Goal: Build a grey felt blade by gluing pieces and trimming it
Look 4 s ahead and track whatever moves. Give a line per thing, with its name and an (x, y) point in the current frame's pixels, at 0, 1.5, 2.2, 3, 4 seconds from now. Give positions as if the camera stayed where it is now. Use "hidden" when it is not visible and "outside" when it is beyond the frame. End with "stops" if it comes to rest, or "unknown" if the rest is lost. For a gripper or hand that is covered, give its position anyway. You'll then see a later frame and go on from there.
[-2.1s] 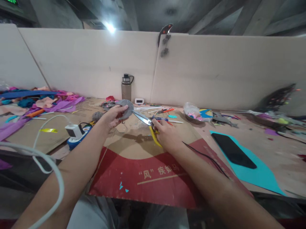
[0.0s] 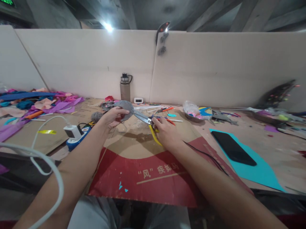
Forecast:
curved grey felt piece: (126, 108) hidden (127, 107) (133, 110) (134, 112)

